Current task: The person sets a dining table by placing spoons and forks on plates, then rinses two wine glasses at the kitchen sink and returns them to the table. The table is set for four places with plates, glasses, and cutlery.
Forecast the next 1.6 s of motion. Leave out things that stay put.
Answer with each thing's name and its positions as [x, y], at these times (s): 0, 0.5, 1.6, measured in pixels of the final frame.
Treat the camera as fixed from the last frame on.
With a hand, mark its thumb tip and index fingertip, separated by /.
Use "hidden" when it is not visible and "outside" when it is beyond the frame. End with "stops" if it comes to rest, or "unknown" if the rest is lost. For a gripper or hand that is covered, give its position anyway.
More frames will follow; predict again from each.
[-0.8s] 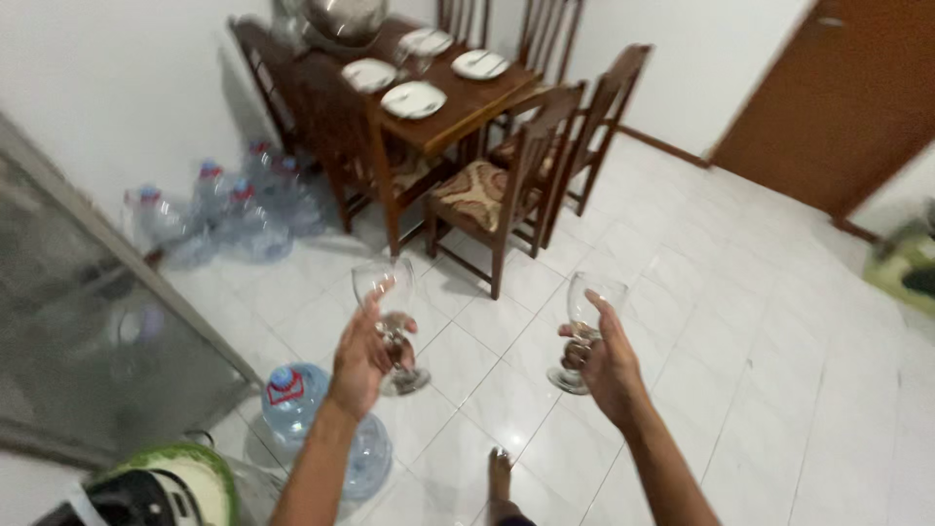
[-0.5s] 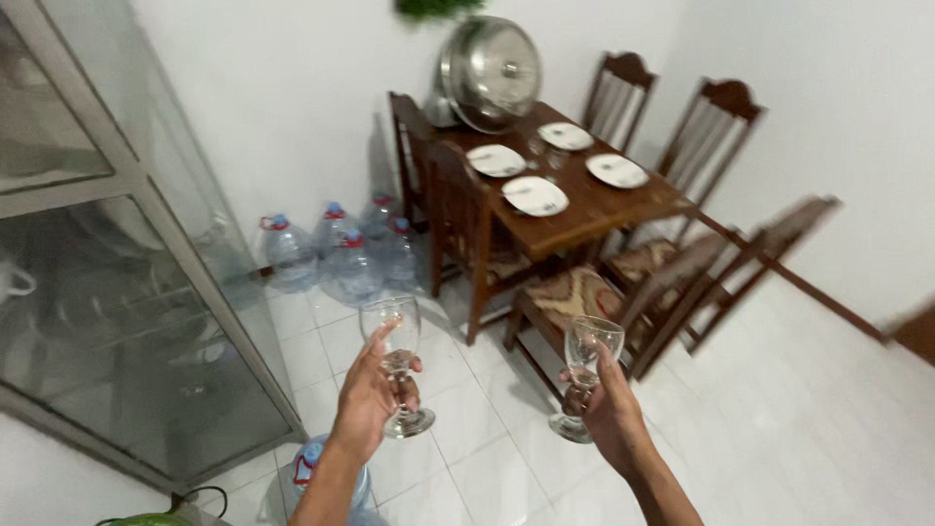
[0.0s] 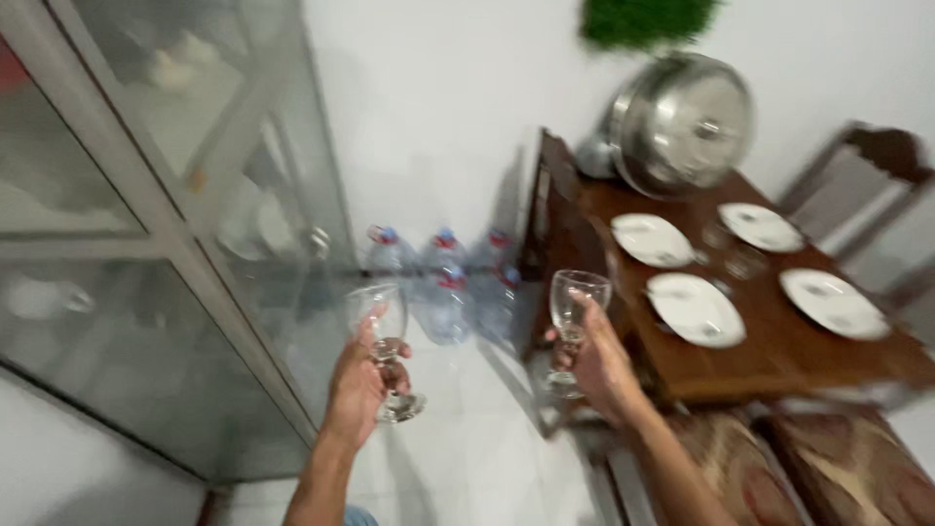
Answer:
clear stemmed wine glass: [383, 345] [330, 179] [327, 114]
clear stemmed wine glass: [574, 324] [453, 139] outside
metal-framed glass cabinet door: [251, 32] [251, 32] outside
left hand: [360, 333]/[384, 307] [313, 163]/[314, 158] [317, 101]/[298, 100]
right hand: [591, 308]/[565, 291] [461, 118]/[434, 130] outside

